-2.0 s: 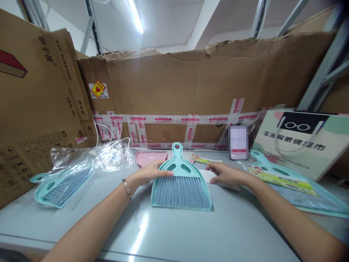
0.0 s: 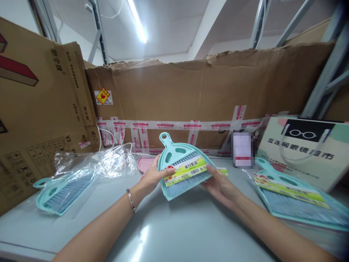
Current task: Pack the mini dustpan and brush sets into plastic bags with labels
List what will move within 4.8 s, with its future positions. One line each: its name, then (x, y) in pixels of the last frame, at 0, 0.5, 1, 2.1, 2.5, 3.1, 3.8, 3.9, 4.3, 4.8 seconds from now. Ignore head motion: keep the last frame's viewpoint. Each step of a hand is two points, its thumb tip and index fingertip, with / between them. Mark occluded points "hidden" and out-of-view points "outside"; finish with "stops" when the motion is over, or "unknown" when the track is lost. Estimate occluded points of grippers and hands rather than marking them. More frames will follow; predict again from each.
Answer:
teal dustpan and brush set: (183, 166) (187, 167) (184, 173) (190, 167) (190, 164) (188, 166) (183, 170) (184, 170) (183, 173) (182, 168)
green and yellow paper label: (185, 170) (190, 172) (187, 178) (193, 171) (194, 169) (191, 170) (185, 177) (185, 176) (183, 179) (180, 169)
clear plastic bag: (116, 162) (116, 162) (108, 159) (174, 147) (175, 144) (183, 149) (183, 157) (183, 159) (183, 165) (182, 166)
left hand: (175, 170)/(170, 155) (149, 152)/(147, 149) (122, 154)/(125, 154) (174, 170)/(174, 174) (166, 159)/(160, 147) (180, 175)/(179, 166) (173, 170)/(176, 173) (173, 171)/(176, 173) (170, 170)/(171, 173) (169, 174)/(170, 168)
right hand: (203, 164)/(199, 161) (193, 173)/(192, 166) (191, 176)/(188, 170) (194, 172)/(192, 166) (197, 170)/(196, 161) (198, 168)/(196, 165) (196, 174)/(197, 172) (196, 173)/(196, 174) (194, 176)/(192, 174) (195, 180)/(195, 173)

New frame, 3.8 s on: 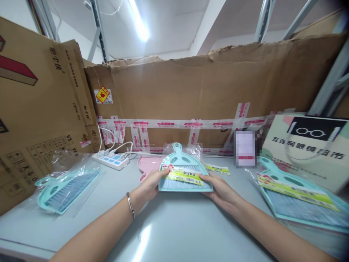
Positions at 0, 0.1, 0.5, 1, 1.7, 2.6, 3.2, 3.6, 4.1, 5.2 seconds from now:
teal dustpan and brush set: (183, 170) (184, 170) (182, 174) (182, 168) (187, 159) (186, 161) (183, 153) (186, 151) (184, 160) (304, 190)
green and yellow paper label: (185, 177) (185, 176) (182, 179) (179, 170) (186, 161) (183, 164) (179, 160) (181, 167) (182, 175) (311, 204)
clear plastic bag: (183, 157) (183, 159) (182, 165) (181, 166) (186, 161) (184, 165) (181, 154) (186, 155) (184, 163) (303, 192)
left hand: (173, 170)/(176, 172) (173, 171)/(176, 173) (170, 170)/(171, 172) (168, 174)/(170, 168) (169, 166)/(167, 169) (161, 186)/(165, 165) (166, 163)/(171, 162) (167, 166)/(159, 149) (168, 177)/(167, 167) (171, 165)/(170, 163)
right hand: (197, 174)/(197, 172) (197, 173)/(197, 174) (195, 176)/(192, 174) (195, 180)/(195, 173) (200, 172)/(201, 174) (203, 173)/(204, 173) (201, 175)/(200, 160) (202, 167)/(208, 153) (198, 171)/(201, 164) (325, 186)/(327, 186)

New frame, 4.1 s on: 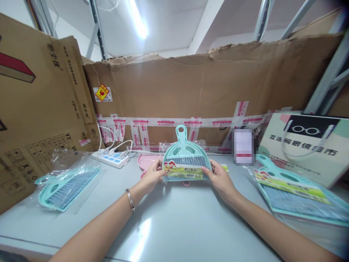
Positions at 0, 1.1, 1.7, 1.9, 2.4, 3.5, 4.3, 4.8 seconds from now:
teal dustpan and brush set: (185, 157) (299, 184) (289, 185) stops
green and yellow paper label: (183, 171) (305, 196) (298, 197) stops
clear plastic bag: (184, 159) (297, 186) (289, 187) stops
pink dustpan: (148, 162) (148, 162) (153, 162) (155, 162) (186, 182) (156, 188) (158, 181) (163, 185)
pink brush with white bristles: (186, 183) (186, 183) (186, 183) (186, 183) hidden (181, 169) (222, 180) (191, 194)
left hand: (168, 174)/(168, 164) (171, 162)/(170, 160) (161, 170)/(161, 168) (154, 168)/(158, 171) (161, 166)/(167, 175) (155, 171)/(157, 174) (155, 166)/(158, 166) (168, 163)/(172, 167)
right hand: (198, 168)/(200, 161) (318, 180)/(320, 180) (282, 153)/(282, 144) (231, 146)/(228, 140) (203, 163)/(201, 154) (186, 177)/(182, 179) (211, 130)/(193, 141) (187, 156)/(183, 155)

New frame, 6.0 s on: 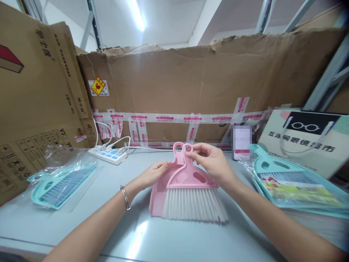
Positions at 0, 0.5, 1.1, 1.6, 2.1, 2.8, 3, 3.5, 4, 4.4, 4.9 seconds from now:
pink dustpan: (162, 189) (185, 197) (179, 200) (179, 201) (180, 201) (179, 199) (178, 195) (179, 188) (179, 186) (169, 175) (169, 175)
pink brush with white bristles: (192, 186) (185, 189) (178, 192) (178, 192) (179, 192) (181, 190) (182, 187) (180, 183) (180, 180) (169, 170) (169, 170)
left hand: (172, 162)/(178, 169) (180, 175)/(178, 182) (177, 165)/(176, 167) (178, 166)/(175, 167) (180, 166)/(174, 168) (179, 172)/(177, 167) (178, 175)/(178, 171) (175, 163)/(180, 166) (177, 164)/(180, 160) (164, 153)/(166, 160) (164, 154)/(165, 159)
right hand: (183, 152)/(186, 152) (183, 158)/(183, 156) (175, 168)/(174, 169) (174, 168)/(174, 171) (175, 168)/(176, 173) (177, 164)/(177, 169) (180, 161)/(179, 167) (179, 164)/(176, 158) (184, 157)/(179, 153) (202, 163)/(206, 160) (207, 171)/(213, 167)

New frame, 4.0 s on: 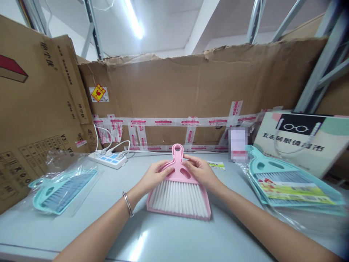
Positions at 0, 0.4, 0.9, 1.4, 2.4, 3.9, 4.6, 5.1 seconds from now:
pink dustpan: (178, 188) (169, 177) (168, 177) (169, 176) (175, 176) (176, 168) (173, 174) (180, 163)
pink brush with white bristles: (179, 183) (169, 173) (168, 173) (169, 171) (174, 170) (174, 163) (171, 169) (178, 159)
green and yellow paper label: (214, 164) (206, 163) (209, 169) (209, 160) (177, 179) (179, 169) (178, 172) (185, 163)
clear plastic bag: (64, 167) (64, 167) (64, 167) (64, 167) (64, 167) hidden (148, 139) (158, 145)
left hand: (175, 167)/(179, 163) (163, 156)/(165, 163) (163, 157)/(165, 162) (163, 158)/(165, 161) (172, 173)/(169, 163) unknown
right hand: (182, 160)/(178, 156) (201, 165)/(204, 162) (206, 173)/(212, 169) (205, 156)/(209, 145) (182, 168)/(187, 155) (181, 171)/(183, 165) (179, 172)/(179, 167) (184, 168)/(186, 161)

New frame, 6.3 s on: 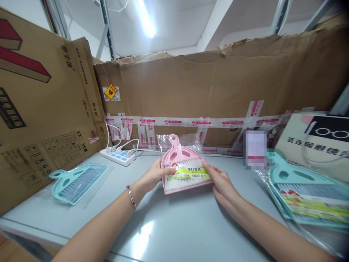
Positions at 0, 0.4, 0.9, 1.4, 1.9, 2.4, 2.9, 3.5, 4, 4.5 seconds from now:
pink dustpan: (184, 167) (182, 167) (185, 173) (185, 174) (180, 170) (182, 159) (186, 159) (195, 166) (191, 165) (200, 161)
pink brush with white bristles: (183, 162) (181, 162) (184, 169) (184, 170) (180, 166) (181, 156) (186, 156) (195, 162) (190, 160) (199, 157)
green and yellow paper label: (188, 172) (185, 169) (185, 169) (183, 175) (179, 166) (182, 157) (184, 158) (190, 168) (192, 169) (198, 162)
clear plastic bag: (180, 149) (178, 151) (182, 160) (182, 168) (179, 165) (181, 160) (184, 163) (193, 171) (190, 170) (198, 164)
left hand: (179, 170)/(178, 161) (176, 169)/(175, 161) (176, 168)/(177, 167) (177, 171)/(171, 163) (172, 165)/(168, 164) (169, 166)/(171, 161) (187, 184)/(185, 169) (177, 187)/(176, 188) (186, 190)/(186, 195) (176, 188)/(182, 161)

